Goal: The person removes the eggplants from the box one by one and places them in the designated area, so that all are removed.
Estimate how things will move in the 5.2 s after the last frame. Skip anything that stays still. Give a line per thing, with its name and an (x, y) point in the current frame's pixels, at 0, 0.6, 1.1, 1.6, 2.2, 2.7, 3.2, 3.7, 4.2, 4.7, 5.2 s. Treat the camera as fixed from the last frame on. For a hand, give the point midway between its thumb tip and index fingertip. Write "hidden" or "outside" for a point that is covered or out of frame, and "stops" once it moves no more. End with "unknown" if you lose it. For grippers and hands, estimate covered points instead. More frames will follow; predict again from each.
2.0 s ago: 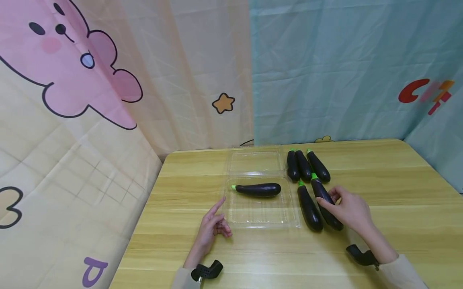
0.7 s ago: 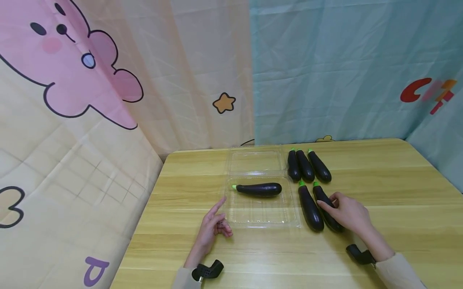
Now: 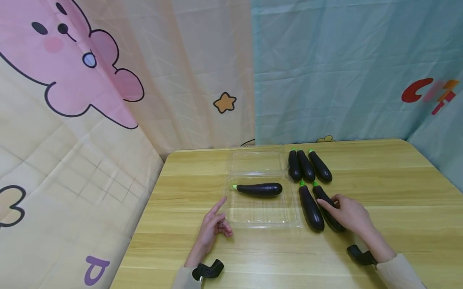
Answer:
right hand: (325, 204) (328, 194) (313, 182) (289, 178) (262, 180) (252, 190) (252, 191) (254, 194) stops

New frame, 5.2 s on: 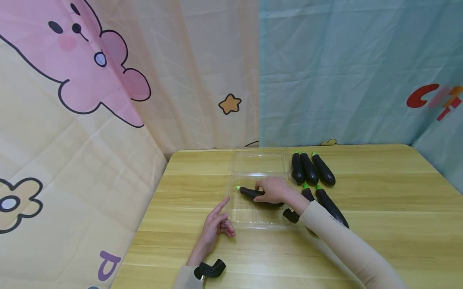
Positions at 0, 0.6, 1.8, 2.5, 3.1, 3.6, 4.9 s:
dark purple eggplant: (261, 196) (261, 192) (276, 180) (304, 178) (332, 184) (345, 194) (341, 207)
right hand: (254, 197) (255, 193) (271, 178) (302, 176) (329, 181) (343, 189) (337, 202)

